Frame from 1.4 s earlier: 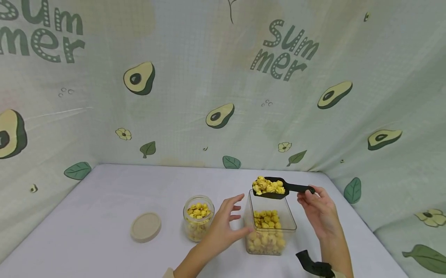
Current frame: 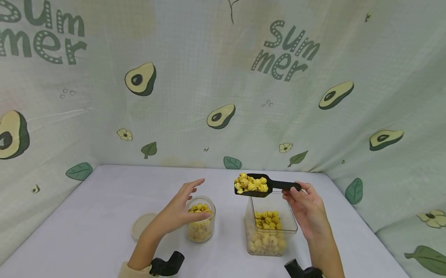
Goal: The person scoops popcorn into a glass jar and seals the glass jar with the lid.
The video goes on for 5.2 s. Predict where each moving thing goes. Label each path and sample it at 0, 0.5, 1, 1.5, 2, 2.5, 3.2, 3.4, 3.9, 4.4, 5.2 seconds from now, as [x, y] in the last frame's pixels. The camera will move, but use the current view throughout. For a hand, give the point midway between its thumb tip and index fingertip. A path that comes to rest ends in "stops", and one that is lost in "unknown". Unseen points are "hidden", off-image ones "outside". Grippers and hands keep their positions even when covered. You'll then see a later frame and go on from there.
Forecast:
black plastic scoop: [266, 185] [261, 185] [253, 187] [245, 189] [238, 193] [232, 196] [230, 200] [231, 199] [233, 195] [220, 204] [217, 198]
scoopful of yellow popcorn: [251, 184] [245, 184] [238, 186] [230, 189] [223, 194] [218, 199] [201, 208] [200, 208] [200, 208] hidden hidden
left hand: [208, 198] [199, 206] [192, 213] stops
right hand: [297, 189] [291, 189] [283, 191] [274, 192] [265, 193] [258, 196] [254, 199] [255, 198] [257, 197] [238, 208] [233, 209]

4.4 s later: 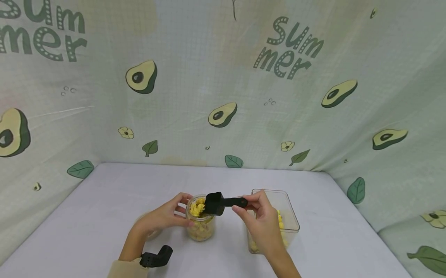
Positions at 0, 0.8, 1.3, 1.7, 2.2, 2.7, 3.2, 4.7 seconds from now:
black plastic scoop: [222, 203] [219, 197] [228, 197] [224, 200] [224, 199] [272, 186] [290, 199] [279, 212]
right hand: [240, 208] [235, 209] [244, 207] [239, 210] [242, 208] [300, 188] [310, 189] [298, 199]

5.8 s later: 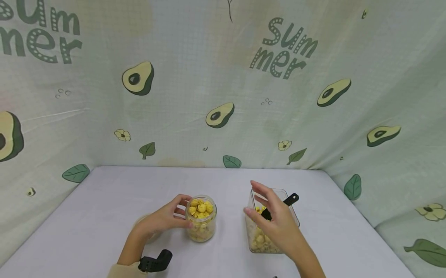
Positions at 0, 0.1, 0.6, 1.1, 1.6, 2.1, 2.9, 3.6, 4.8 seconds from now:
left hand: [193, 213] [193, 213] [193, 213] [193, 213] [193, 213] [193, 213] [163, 218] [142, 230] [150, 235]
right hand: [250, 197] [237, 202] [214, 215] [211, 216] stops

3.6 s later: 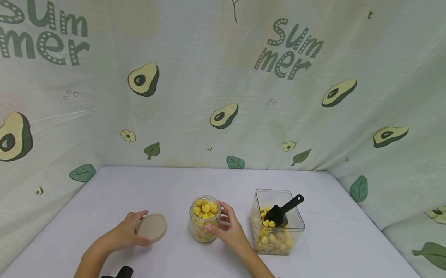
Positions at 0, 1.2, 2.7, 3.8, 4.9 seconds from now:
round beige jar lid: [152, 228] [158, 230] [202, 206] stops
left hand: [147, 230] [155, 234] [201, 210] [205, 211] [205, 209]

